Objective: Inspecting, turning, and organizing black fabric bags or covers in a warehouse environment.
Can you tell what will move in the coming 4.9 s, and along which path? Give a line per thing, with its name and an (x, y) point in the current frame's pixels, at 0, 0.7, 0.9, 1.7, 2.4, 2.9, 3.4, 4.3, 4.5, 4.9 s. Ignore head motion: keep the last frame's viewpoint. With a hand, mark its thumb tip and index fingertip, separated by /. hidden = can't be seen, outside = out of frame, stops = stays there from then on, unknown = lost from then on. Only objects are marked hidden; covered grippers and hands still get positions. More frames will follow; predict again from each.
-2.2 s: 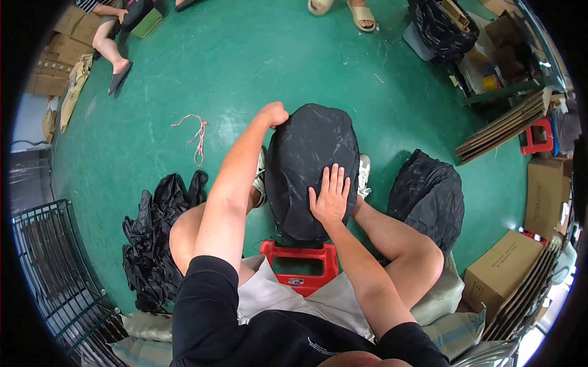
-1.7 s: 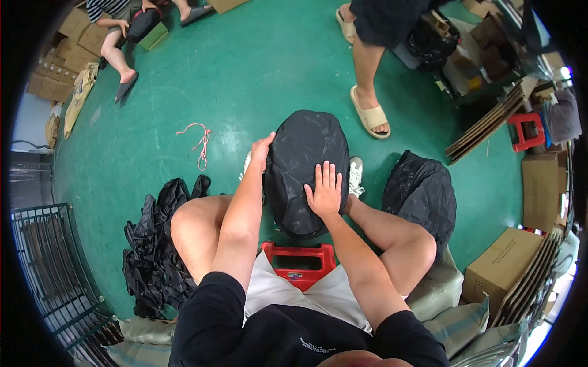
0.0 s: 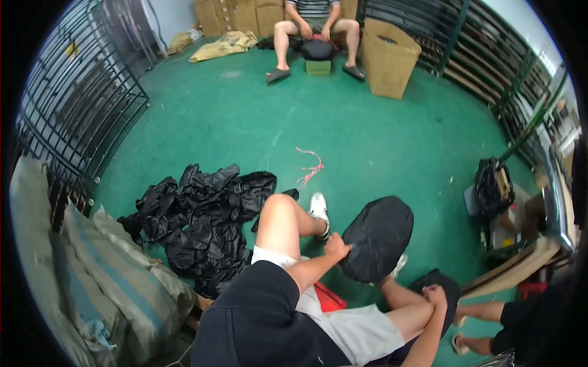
black fabric cover: hidden hidden hidden (252, 198) (402, 193) (415, 207) (401, 219) (405, 211) (400, 213) (400, 205)
left hand: (341, 244)/(331, 238) (345, 248)/(340, 249) (336, 184)/(333, 185) (247, 201)/(246, 207) (398, 161)/(401, 172) (406, 237)/(398, 228) (404, 192)/(405, 188) (403, 209)/(404, 197) (405, 212)/(405, 200) (396, 198)/(393, 186)
right hand: (420, 281)/(420, 278) (431, 282)/(431, 286) (442, 287)/(442, 291) (444, 301)/(441, 305) (419, 220)/(416, 214) (425, 208)/(417, 203) (415, 206)/(408, 205) (412, 217)/(419, 218) (411, 214)/(416, 215) (415, 211)/(421, 212)

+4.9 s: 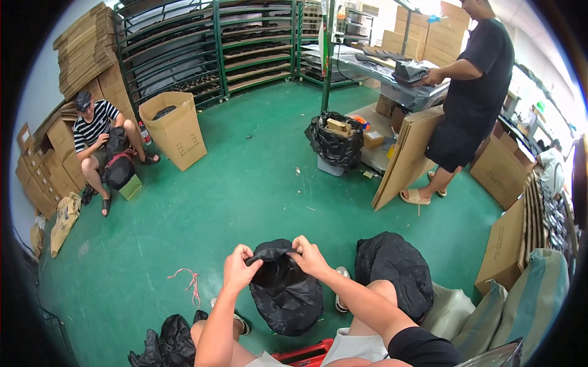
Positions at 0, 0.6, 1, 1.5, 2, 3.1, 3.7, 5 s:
black fabric cover: (274, 263) (286, 264) (275, 272) (282, 264) (273, 258) (270, 261) (264, 272) (294, 274)
left hand: (264, 263)/(252, 257) (270, 269)/(254, 274) (252, 249)/(247, 253) (256, 260)/(254, 257) (227, 247)/(228, 248) (265, 261)/(266, 255) (243, 257)/(251, 248) (297, 287)/(279, 269)
right hand: (292, 252)/(299, 247) (305, 244)/(306, 239) (292, 265)/(294, 256) (318, 241)/(320, 239) (322, 235)/(322, 230) (290, 245)/(292, 247) (275, 269)/(278, 265) (297, 245)/(291, 249)

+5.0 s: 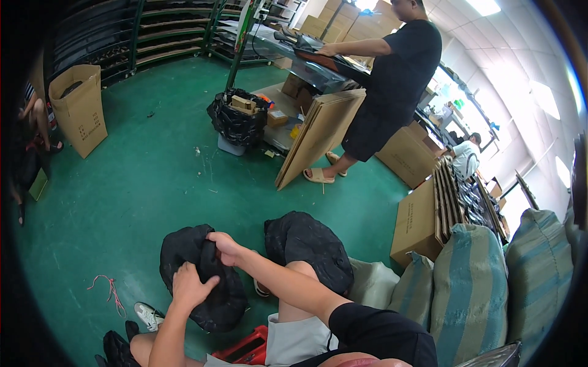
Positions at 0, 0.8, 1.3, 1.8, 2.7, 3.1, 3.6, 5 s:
black fabric cover: (208, 266) (210, 249) (192, 264) (186, 259) (196, 255) (196, 255) (197, 259) (196, 237)
left hand: (214, 280)/(191, 263) (214, 259)/(218, 260) (172, 236)/(185, 241) (165, 237)/(182, 236) (191, 237)/(187, 234) (191, 242)/(181, 228) (188, 249)/(187, 240) (155, 229)/(153, 232)
right hand: (205, 233)/(199, 239) (218, 223)/(213, 229) (200, 286)/(189, 237) (191, 287)/(189, 268) (199, 234)/(200, 238) (197, 242)/(195, 241) (198, 246)/(194, 243) (235, 205)/(233, 207)

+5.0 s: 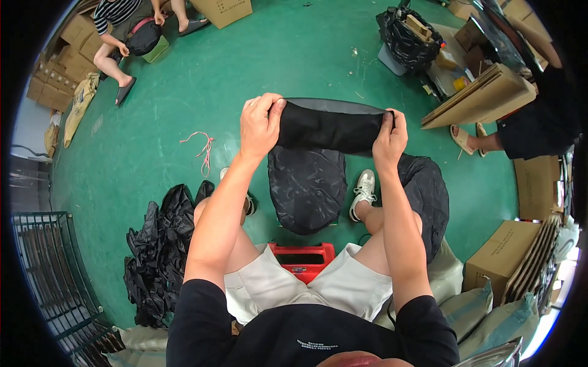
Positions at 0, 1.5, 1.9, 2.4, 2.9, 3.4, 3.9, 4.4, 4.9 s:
black fabric cover: (329, 127) (328, 136) (333, 126) (304, 159) (307, 138) (339, 145) (367, 130) (325, 65) (310, 150)
left hand: (284, 100)/(279, 103) (306, 113)/(300, 112) (278, 113)/(295, 99) (273, 190)/(282, 185) (296, 149)/(297, 146) (301, 124)/(296, 124) (328, 147)/(360, 169) (294, 42)/(293, 41) (285, 156)/(287, 161)
right hand: (388, 113)/(383, 114) (354, 119)/(365, 116) (366, 137)/(379, 141) (328, 216)/(323, 212) (326, 168)/(329, 150) (368, 132)/(366, 118) (402, 118)/(383, 103) (378, 45)/(363, 38) (342, 160)/(337, 162)

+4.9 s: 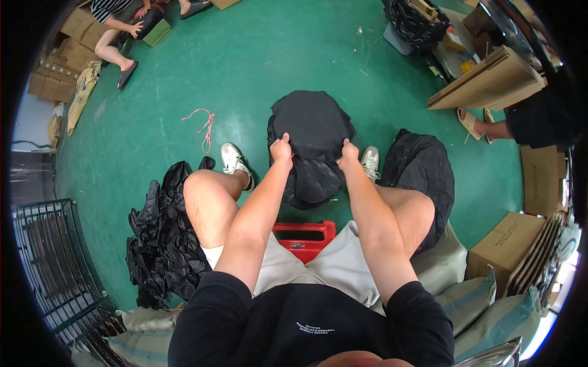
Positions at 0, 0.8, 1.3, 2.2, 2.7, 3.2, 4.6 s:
black fabric cover: (312, 127) (308, 144) (307, 146) (308, 145) (304, 147) (312, 147) (312, 147)
left hand: (286, 132)/(289, 137) (286, 167)/(280, 172) (282, 175)/(281, 182) (299, 187)/(293, 191) (278, 182)/(267, 182) (324, 172)/(321, 147) (217, 207)/(213, 197)
right hand: (345, 137)/(340, 139) (333, 171)/(330, 178) (328, 174)/(328, 185) (323, 183)/(323, 191) (376, 141)/(378, 143) (362, 147)/(367, 145) (425, 174)/(426, 177)

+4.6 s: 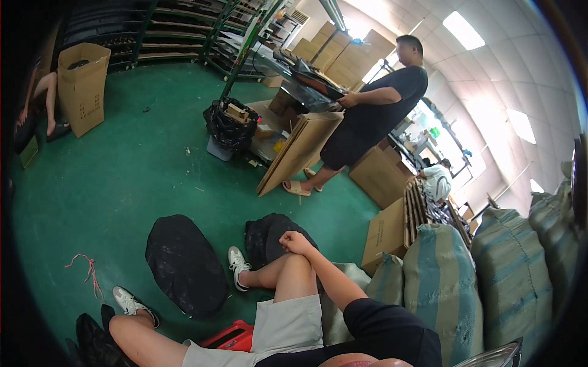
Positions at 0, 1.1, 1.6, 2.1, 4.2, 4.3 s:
left hand: (136, 356)/(125, 347) (154, 350)/(149, 349) (157, 347)/(155, 350) outside (180, 209)/(185, 209) (179, 208)/(183, 208)
right hand: (280, 240)/(282, 242) (269, 243)/(274, 244) (265, 248)/(268, 247) (264, 246)/(268, 245) (184, 237)/(181, 224) (184, 235)/(181, 225)

